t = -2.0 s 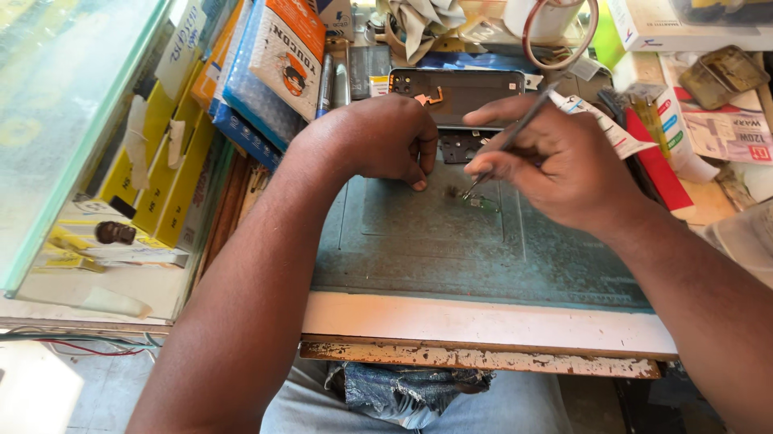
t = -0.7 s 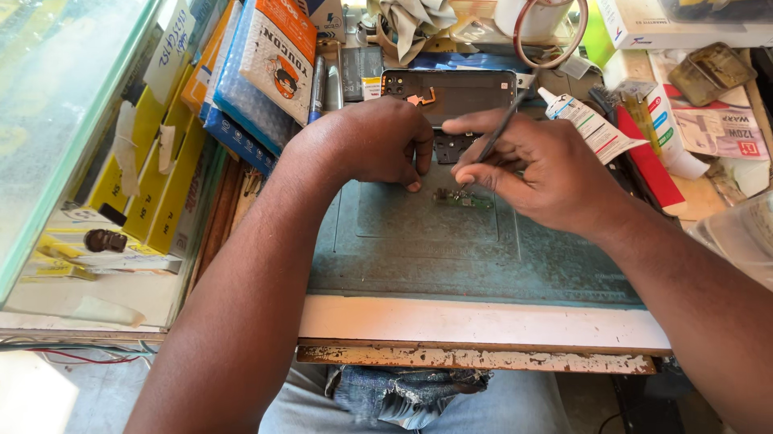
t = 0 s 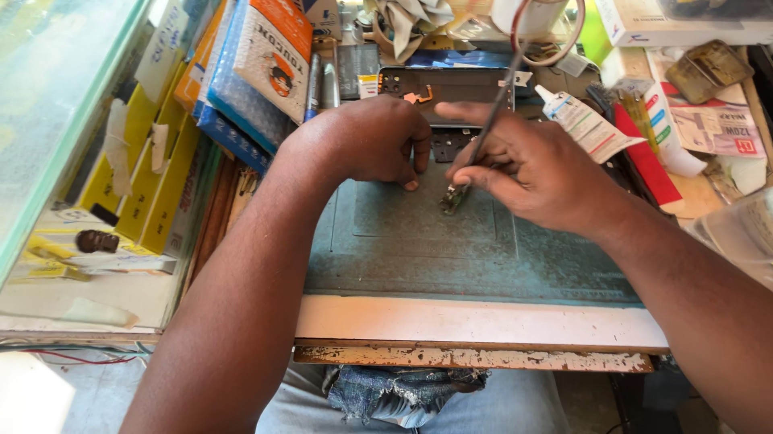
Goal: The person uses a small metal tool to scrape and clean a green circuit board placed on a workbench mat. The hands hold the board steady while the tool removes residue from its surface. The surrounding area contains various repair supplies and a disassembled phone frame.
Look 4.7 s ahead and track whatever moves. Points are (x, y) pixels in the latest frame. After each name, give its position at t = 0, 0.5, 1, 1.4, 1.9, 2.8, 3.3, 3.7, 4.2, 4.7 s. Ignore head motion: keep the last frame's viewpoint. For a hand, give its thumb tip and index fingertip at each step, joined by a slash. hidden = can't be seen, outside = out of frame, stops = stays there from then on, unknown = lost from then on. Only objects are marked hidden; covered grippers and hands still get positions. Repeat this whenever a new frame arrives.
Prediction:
slim dark metal tool: (496, 108) (481, 109) (488, 100) (491, 102) (490, 104) (496, 114) (502, 123) (499, 131) (496, 122) (503, 122)
left hand: (407, 188)/(415, 169) (420, 198)/(421, 171) (429, 203)/(415, 172) (436, 206)/(412, 173) (437, 207)/(413, 173) (432, 203)/(418, 171) (419, 194)/(420, 165) stops
right hand: (465, 178)/(446, 105) (461, 175)/(446, 134) (468, 158)/(467, 132) (468, 157)/(471, 130) (466, 162)/(466, 137) (469, 168)/(466, 154) (479, 158)/(477, 135) (476, 160)/(471, 133) (473, 164)/(466, 133) (480, 162)/(475, 134)

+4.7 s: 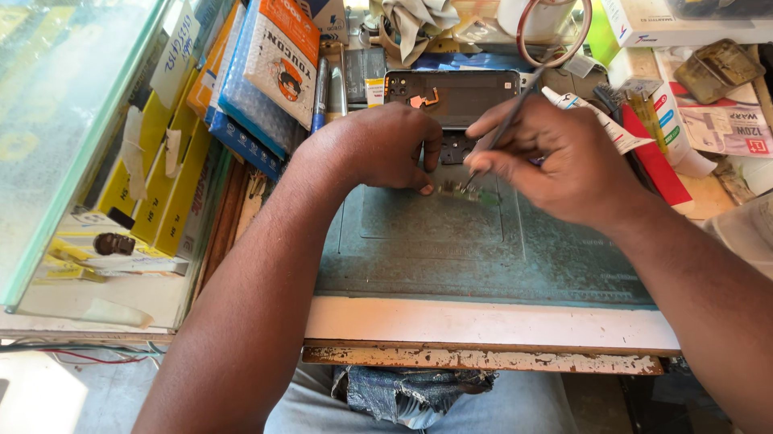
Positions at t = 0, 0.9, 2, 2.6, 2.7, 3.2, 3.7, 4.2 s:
slim dark metal tool: (506, 122) (496, 120) (490, 110) (488, 118) (492, 115) (496, 118) (508, 119) (509, 118)
right hand: (484, 162)/(479, 134) (475, 172)/(456, 128) (470, 177)/(454, 103) (468, 183)/(450, 120) (468, 182)/(450, 122) (465, 184)/(459, 149) (465, 181)/(458, 147) (471, 176)/(459, 128)

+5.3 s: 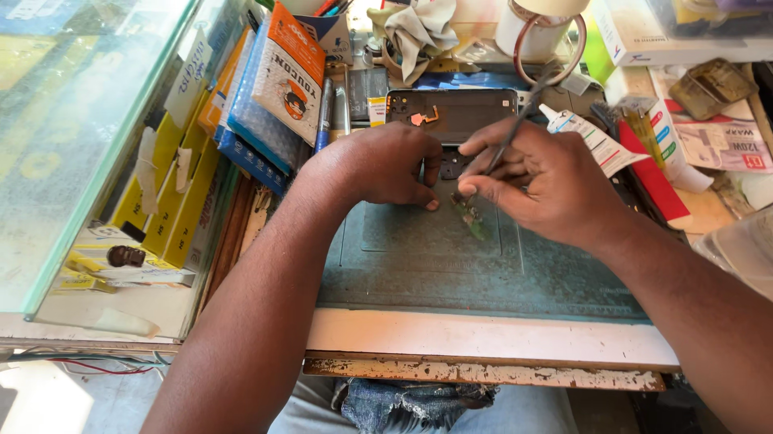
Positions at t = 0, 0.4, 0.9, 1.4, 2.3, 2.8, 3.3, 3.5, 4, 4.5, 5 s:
slim dark metal tool: (515, 128) (504, 142) (509, 148) (523, 132) (503, 145) (497, 146) (500, 148) (497, 142) (500, 148) (491, 149) (508, 136)
right hand: (473, 185)/(469, 151) (472, 186)/(468, 155) (468, 195)/(462, 161) (477, 179)/(467, 126) (474, 188)/(458, 123) (468, 190)/(456, 117) (468, 191)/(449, 123) (473, 188)/(452, 129) (471, 191)/(456, 124) (469, 191)/(447, 125) (472, 187)/(457, 115)

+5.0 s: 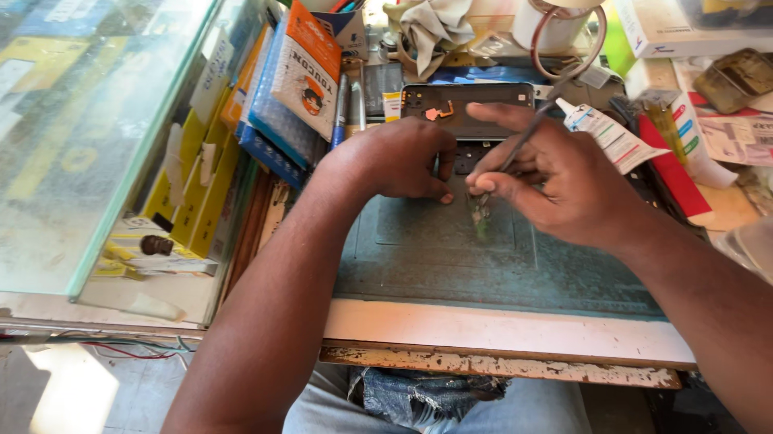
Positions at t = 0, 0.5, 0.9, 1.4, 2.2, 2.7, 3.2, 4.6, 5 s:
slim dark metal tool: (528, 131) (514, 140) (518, 139) (534, 126) (532, 117) (526, 132) (531, 136) (524, 117) (522, 130)
small green circuit board: (481, 217) (482, 216) (483, 213) (478, 206) (486, 203) (484, 209) (485, 208) (486, 200) (497, 212)
right hand: (490, 182)/(477, 110) (485, 190)/(468, 112) (488, 188)/(473, 111) (495, 177)/(489, 98) (496, 169)/(498, 88) (491, 180)/(485, 106) (491, 181)/(484, 106) (493, 173)/(484, 100) (499, 167)/(493, 98)

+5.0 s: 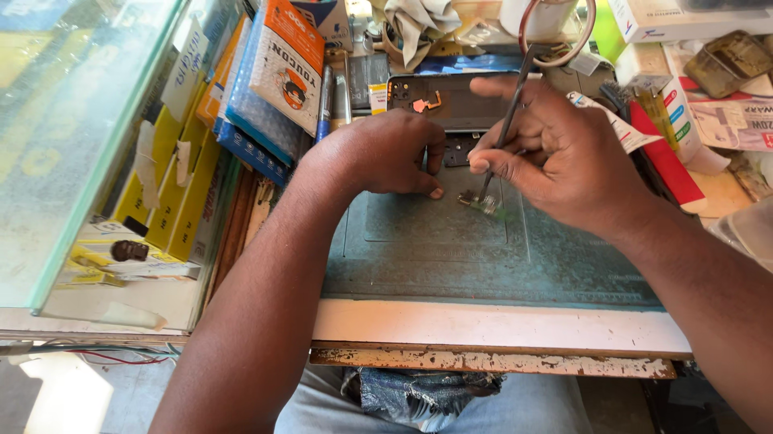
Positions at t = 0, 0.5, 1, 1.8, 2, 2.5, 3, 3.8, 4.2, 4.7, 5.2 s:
left hand: (434, 200)/(424, 172) (436, 199)/(428, 171) (435, 200)/(424, 173) (435, 201)/(425, 173) (436, 202)/(425, 174) (435, 201)/(424, 172) (437, 201)/(426, 174) (441, 206)/(426, 174) (441, 203)/(427, 172) (444, 198)/(424, 175) (433, 162)/(433, 157)
right hand: (486, 159)/(477, 89) (480, 169)/(468, 97) (487, 159)/(483, 113) (487, 158)/(482, 119) (485, 158)/(483, 119) (486, 158)/(483, 120) (487, 165)/(488, 154) (474, 172)/(480, 158) (476, 167)/(479, 154) (489, 153)/(487, 136) (486, 154)/(480, 126)

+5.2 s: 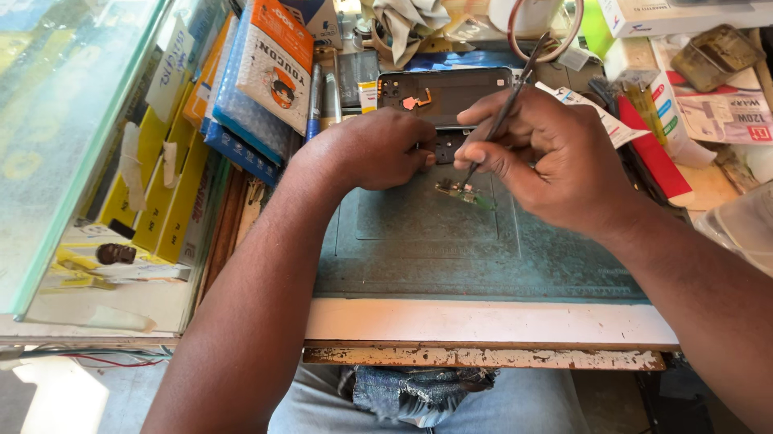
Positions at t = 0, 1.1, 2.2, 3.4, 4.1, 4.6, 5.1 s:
slim dark metal tool: (506, 111) (496, 117) (501, 109) (494, 118) (510, 107) (509, 118) (522, 99)
left hand: (425, 159)/(425, 154) (437, 199)/(431, 171) (437, 210)/(427, 182) (429, 202)/(426, 185) (430, 205)/(429, 188) (431, 204)/(432, 188) (434, 199)/(432, 186)
right hand: (477, 150)/(470, 122) (476, 153)/(465, 127) (473, 152)/(466, 137) (482, 134)/(494, 139) (480, 141)/(486, 147) (473, 148)/(486, 149) (488, 129)/(492, 136)

